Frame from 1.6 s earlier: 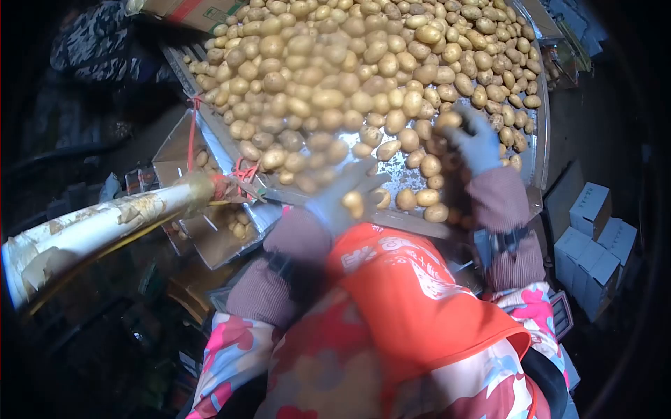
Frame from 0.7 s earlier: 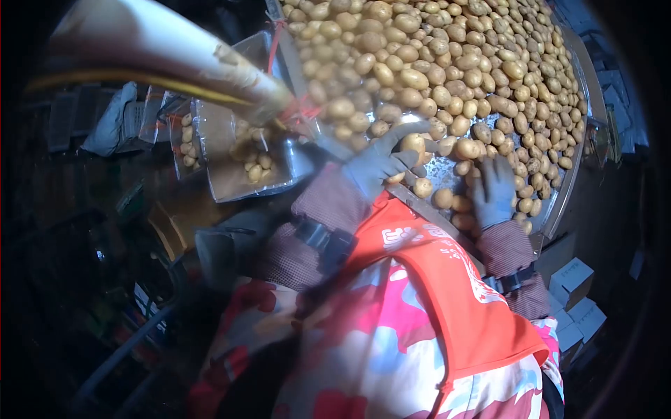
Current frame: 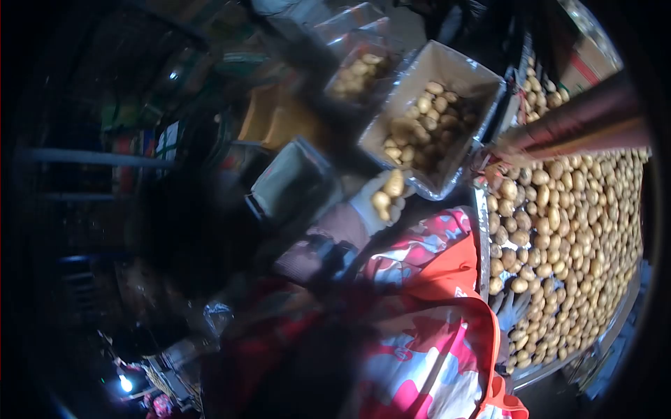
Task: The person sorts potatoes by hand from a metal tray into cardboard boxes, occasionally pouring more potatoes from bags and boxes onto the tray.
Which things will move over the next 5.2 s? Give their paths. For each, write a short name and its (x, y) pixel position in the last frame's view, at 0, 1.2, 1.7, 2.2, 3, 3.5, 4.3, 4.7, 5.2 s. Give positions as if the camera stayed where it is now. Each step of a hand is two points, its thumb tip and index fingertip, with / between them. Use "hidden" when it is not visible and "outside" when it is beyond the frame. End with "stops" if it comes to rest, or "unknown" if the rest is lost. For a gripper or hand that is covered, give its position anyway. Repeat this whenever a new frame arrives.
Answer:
left hand: (386, 170)/(403, 174) (448, 140)/(443, 161) (522, 250)/(507, 262) (518, 240)/(503, 254) (499, 271)/(499, 280) (372, 176)/(382, 178) (512, 259)/(504, 260) (513, 253)/(504, 259) (513, 249)/(503, 258)
right hand: (501, 294)/(514, 285) (506, 307)/(517, 295) (497, 330)/(512, 327) (518, 311)/(532, 307) (521, 334)/(528, 330) (522, 315)/(528, 312) (504, 342)/(520, 340) (524, 337)/(535, 337) (554, 328)/(561, 329)

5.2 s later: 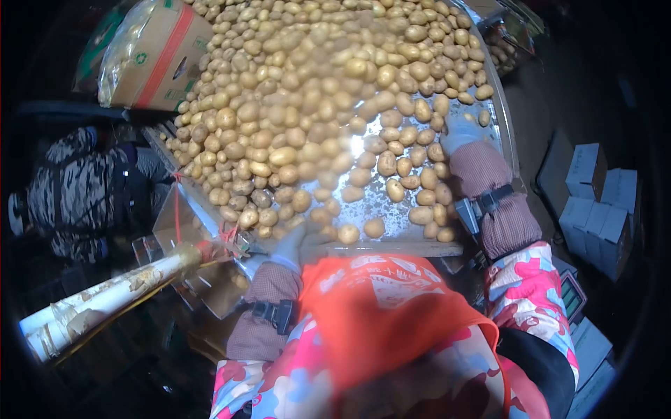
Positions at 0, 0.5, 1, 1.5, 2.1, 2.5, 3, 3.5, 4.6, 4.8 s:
handful of yellow potatoes: hidden (341, 223) (319, 226) (325, 223) (322, 200) (312, 205) (315, 207) (304, 211) (229, 282) hidden
left hand: (305, 222)/(321, 225) (354, 231)/(355, 215) (334, 227)/(336, 209) (341, 224)/(348, 195) (329, 189)/(341, 178) (314, 188)/(334, 177) (315, 194)/(330, 184) (290, 205)/(304, 194) (231, 280)/(237, 266) (226, 287)/(237, 275)
right hand: (444, 124)/(451, 107) (371, 117)/(370, 107) (386, 119)/(388, 101) (386, 131)/(390, 120) (413, 87)/(405, 72) (417, 99)/(415, 88) (393, 140)/(406, 118) (320, 121)/(323, 91) (273, 174)/(260, 169) (298, 183)/(293, 180)

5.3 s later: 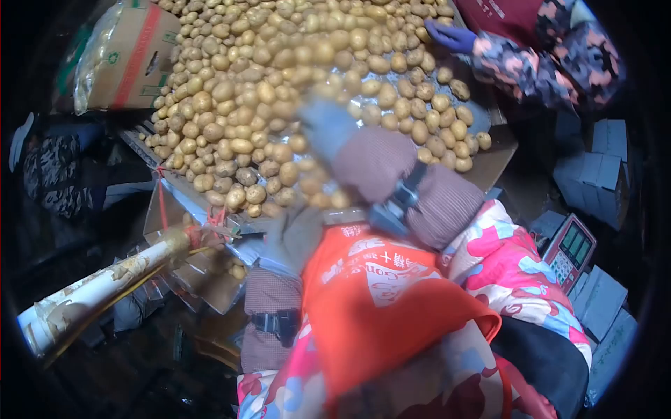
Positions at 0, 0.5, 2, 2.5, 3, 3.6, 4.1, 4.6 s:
round blemished potato: hidden hidden hidden hidden (312, 191) (296, 203) (279, 219) hidden
left hand: (277, 209)/(302, 200) (196, 288)/(205, 281) (285, 191)/(306, 193) (289, 193)/(308, 191) (317, 182)/(328, 169) (271, 197)/(298, 182) (256, 216)/(270, 204) (190, 306)/(195, 295)
right hand: (302, 134)/(292, 123) (406, 203)/(397, 186) (421, 97)/(412, 85) (418, 97)/(422, 83) (390, 112)/(384, 97) (365, 169)/(349, 146) (339, 200)/(323, 187) (337, 205)/(322, 191)

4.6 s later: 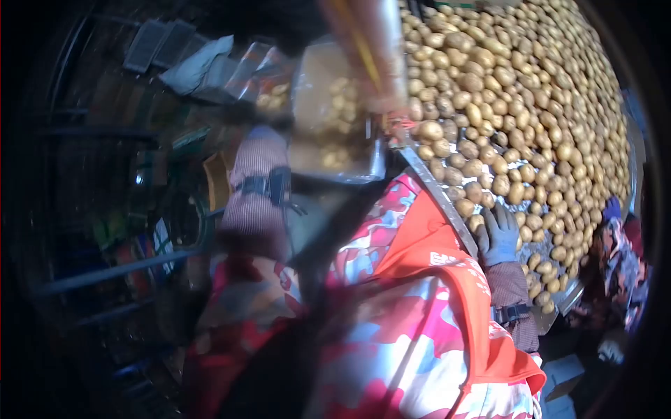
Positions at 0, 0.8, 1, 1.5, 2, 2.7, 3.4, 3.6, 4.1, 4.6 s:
oblong spotted potato: hidden hidden hidden hidden hidden hidden hidden (489, 244) (461, 210) (431, 202)
left hand: (289, 133)/(302, 132) (474, 178)/(472, 196) (473, 177)/(471, 196) (468, 176)/(469, 195) (479, 185)/(478, 204) (464, 191)/(469, 207) (486, 218)/(485, 231) (503, 238)/(505, 241) (475, 207)/(479, 200) (433, 170)/(449, 181)
right hand: (484, 229)/(488, 210) (575, 255)/(585, 250) (561, 249)/(574, 242) (514, 288)/(523, 273) (505, 265)/(521, 255) (508, 259)/(517, 247) (552, 264)/(553, 259) (506, 253)/(510, 240) (531, 191)/(533, 177) (511, 181)/(516, 171)

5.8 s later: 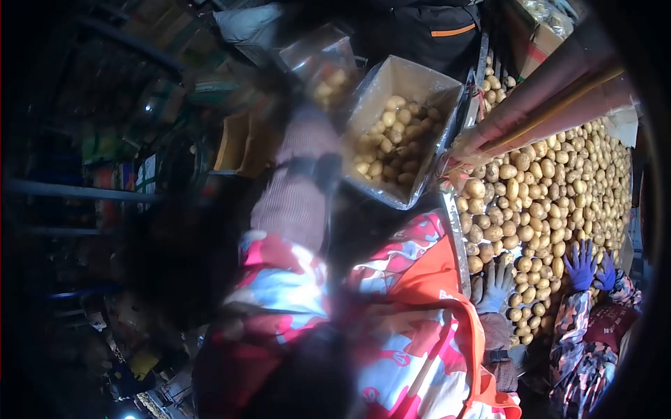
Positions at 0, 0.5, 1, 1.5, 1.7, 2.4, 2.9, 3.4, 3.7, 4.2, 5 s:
left hand: (331, 95)/(340, 96) (345, 116)/(350, 119) (539, 232)/(532, 230) (597, 217)/(596, 204) (582, 246)/(584, 237) (532, 279)/(536, 272) (585, 233)/(588, 221) (598, 234)/(601, 224) (585, 240)/(593, 232) (593, 198)/(592, 184) (546, 202)/(544, 207)
right hand: (482, 275)/(493, 262) (499, 280)/(517, 266) (509, 320)/(528, 316) (516, 320)/(533, 316) (517, 320)/(534, 315) (514, 321)/(533, 316) (516, 319)/(533, 315) (515, 319)/(532, 314) (515, 319)/(533, 314) (515, 318)/(533, 313) (538, 304)/(554, 298)

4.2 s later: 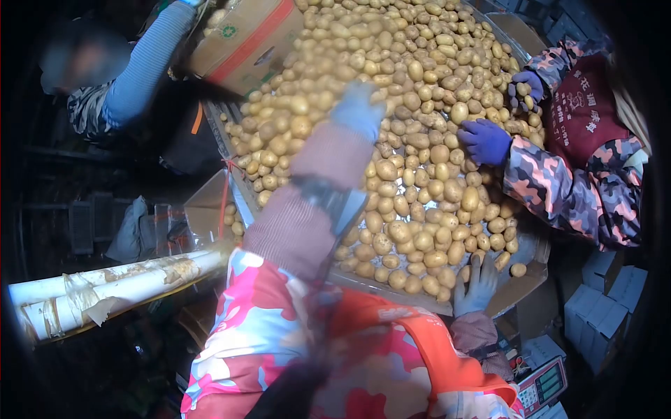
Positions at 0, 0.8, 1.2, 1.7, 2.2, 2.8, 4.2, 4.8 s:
handful of brownish potatoes: hidden (333, 218) (294, 225) (304, 207) (298, 205) (310, 216) (339, 249) (340, 249)
left hand: (388, 106)/(377, 93) (324, 207)/(338, 203) (271, 218)/(304, 202) (286, 198)/(305, 185) (289, 194)/(309, 182) (289, 206)/(309, 195) (331, 238)/(343, 227) (332, 239)/(341, 229)
right hand: (463, 279)/(477, 256) (454, 262)/(462, 240) (329, 131)/(320, 110) (320, 104)/(318, 84) (297, 177)/(291, 162) (330, 98)/(328, 85) (404, 141)/(402, 121) (411, 136)/(410, 126)

